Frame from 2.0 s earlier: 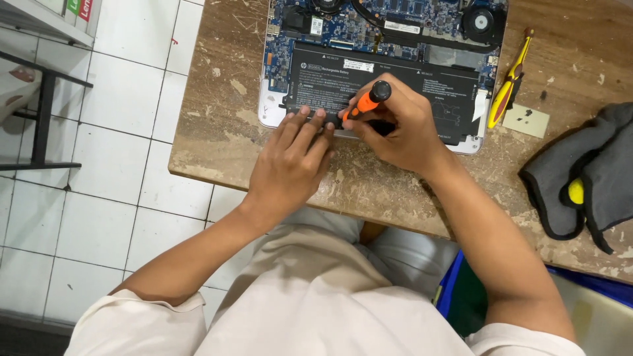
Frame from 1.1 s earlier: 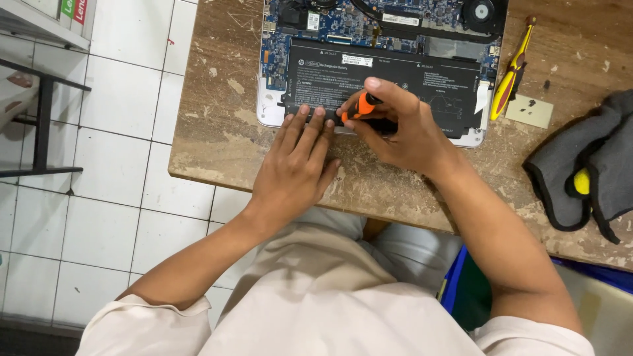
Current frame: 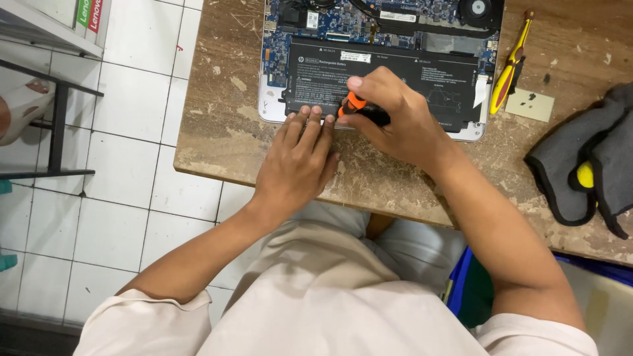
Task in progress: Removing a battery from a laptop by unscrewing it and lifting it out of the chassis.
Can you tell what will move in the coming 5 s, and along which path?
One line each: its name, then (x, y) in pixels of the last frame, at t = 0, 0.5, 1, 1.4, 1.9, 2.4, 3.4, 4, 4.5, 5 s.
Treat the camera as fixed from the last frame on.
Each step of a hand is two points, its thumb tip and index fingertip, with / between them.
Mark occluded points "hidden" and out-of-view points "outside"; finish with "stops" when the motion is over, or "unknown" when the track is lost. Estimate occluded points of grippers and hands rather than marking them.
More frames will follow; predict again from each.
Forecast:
left hand: (337, 153)/(332, 119) (337, 155)/(332, 118) (339, 158)/(331, 120) (341, 157)/(331, 119) (340, 160)/(332, 121) (344, 161)/(332, 121) (350, 167)/(339, 127) stops

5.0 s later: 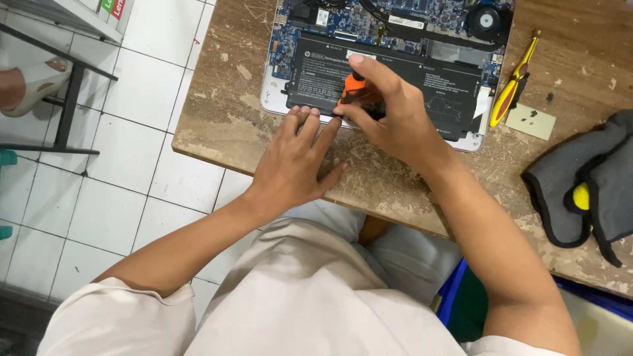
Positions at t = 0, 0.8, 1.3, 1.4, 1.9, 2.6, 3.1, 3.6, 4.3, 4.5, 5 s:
orange and black screwdriver: (351, 87) (354, 87) (358, 84) (360, 83) (375, 73) (397, 62) (393, 65) (401, 60) (430, 56) (434, 75) (414, 69)
left hand: (344, 162)/(337, 120) (344, 162)/(336, 117) (344, 162)/(335, 119) (345, 161)/(335, 120) (344, 160)/(338, 114) (348, 142)/(337, 114) (356, 110)/(345, 109) (350, 111)/(348, 101) (356, 111)/(361, 99) (358, 109)/(363, 87) (381, 96)/(378, 57)
right hand: (337, 110)/(355, 64) (343, 114)/(358, 59) (354, 107)/(366, 58) (354, 106)/(367, 59) (361, 97)/(395, 40) (376, 83)/(438, 19) (373, 85)/(437, 18) (377, 77)/(447, 13) (406, 62)/(463, 3) (422, 71)/(418, 50) (386, 95)/(382, 87)

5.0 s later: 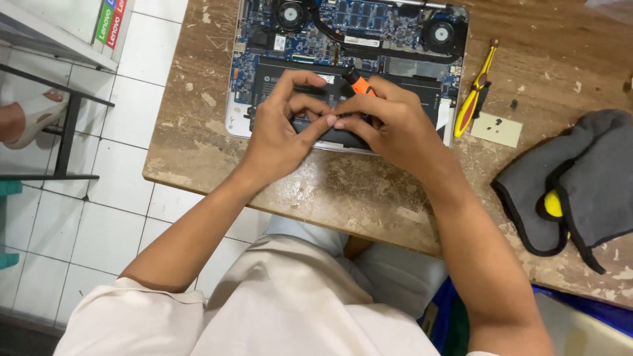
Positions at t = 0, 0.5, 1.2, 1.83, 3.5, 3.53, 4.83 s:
orange and black screwdriver: (364, 91) (368, 89) (344, 92) (303, 107) (327, 134) (329, 132) (425, 115)
left hand: (335, 119)/(326, 83) (345, 91)/(347, 65) (311, 74)/(315, 75) (265, 96)/(270, 93) (294, 131)/(298, 123) (298, 129)/(302, 120) (368, 158)/(408, 108)
right hand: (341, 117)/(334, 111) (350, 116)/(350, 117) (499, 118)/(497, 111) (447, 144)/(449, 117) unknown

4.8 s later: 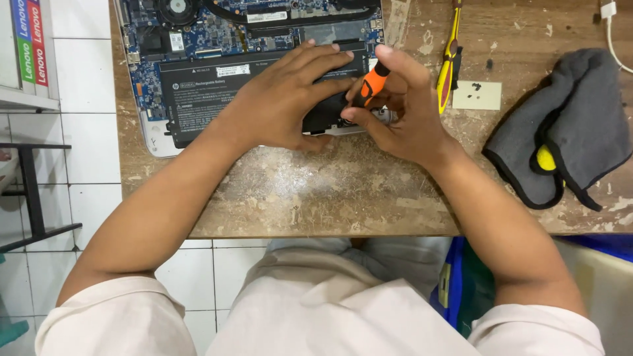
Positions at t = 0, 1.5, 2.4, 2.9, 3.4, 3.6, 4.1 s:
orange and black screwdriver: (367, 90) (356, 107) (360, 105) (359, 104) (359, 97) stops
left hand: (326, 148)/(354, 83) (328, 118)/(363, 64) (370, 125)/(378, 63) (375, 127)/(380, 57) (371, 137)/(376, 67) (357, 131)/(381, 55) (360, 124)/(382, 62)
right hand: (347, 115)/(383, 56) (347, 122)/(364, 90) (340, 125)/(362, 90) (342, 126)/(358, 90) (348, 118)/(361, 79) (359, 110)/(359, 78) (353, 116)/(353, 79)

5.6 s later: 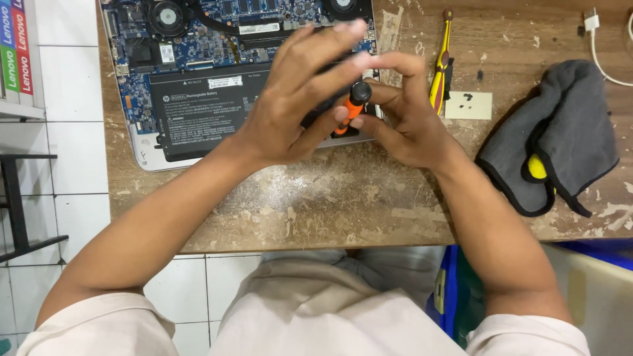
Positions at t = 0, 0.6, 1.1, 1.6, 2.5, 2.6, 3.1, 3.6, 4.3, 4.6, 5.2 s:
orange and black screwdriver: (350, 110) (350, 118) (341, 119) (328, 107) (308, 70) (308, 71) (314, 77) (343, 81) (394, 65) (393, 45) (393, 45)
left hand: (347, 106)/(357, 59) (349, 122)/(358, 111) (349, 123)/(342, 109) (338, 107)/(316, 81) (303, 54)/(264, 34) (302, 54)/(263, 36) (302, 61)/(260, 48) (330, 85)/(292, 48) (340, 140)/(342, 56) (337, 142)/(343, 46) (340, 148)/(336, 36)
right hand: (355, 119)/(372, 69) (347, 143)/(337, 121) (337, 141)/(329, 124) (341, 138)/(332, 118) (409, 104)/(405, 99) (443, 95)/(435, 94) (453, 100)/(460, 96) (346, 104)/(349, 74) (385, 83)/(399, 75) (365, 140)/(366, 110) (361, 128)/(361, 78)

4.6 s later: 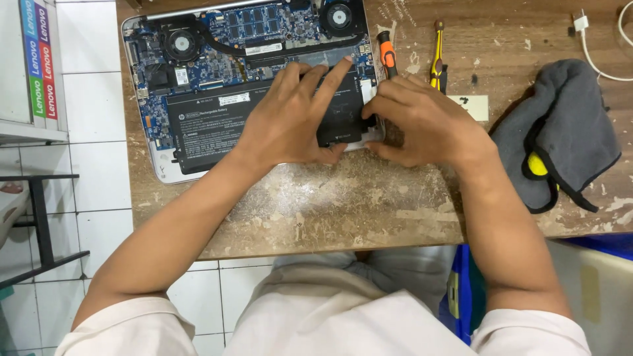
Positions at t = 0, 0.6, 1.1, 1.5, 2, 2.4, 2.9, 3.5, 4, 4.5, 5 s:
black HP laptop battery: (267, 119) (267, 116) (268, 113) (269, 117) (268, 111) (271, 113) (278, 122) (305, 128) (318, 118) stops
left hand: (343, 149)/(344, 60) (346, 154)/(337, 51) (339, 149)/(338, 57) (333, 138)/(351, 67) (327, 141)/(322, 60) (332, 149)/(325, 60) (333, 170)/(342, 78) (351, 183)/(353, 86) (338, 168)/(339, 72) (331, 164)/(339, 75) (337, 161)/(338, 73)
right hand: (369, 146)/(369, 117) (365, 134)/(361, 88) (365, 134)/(368, 72) (362, 152)/(357, 71) (350, 144)/(345, 62) (337, 149)/(338, 62) (335, 160)/(346, 83) (361, 159)/(359, 75) (375, 147)/(381, 60) stops

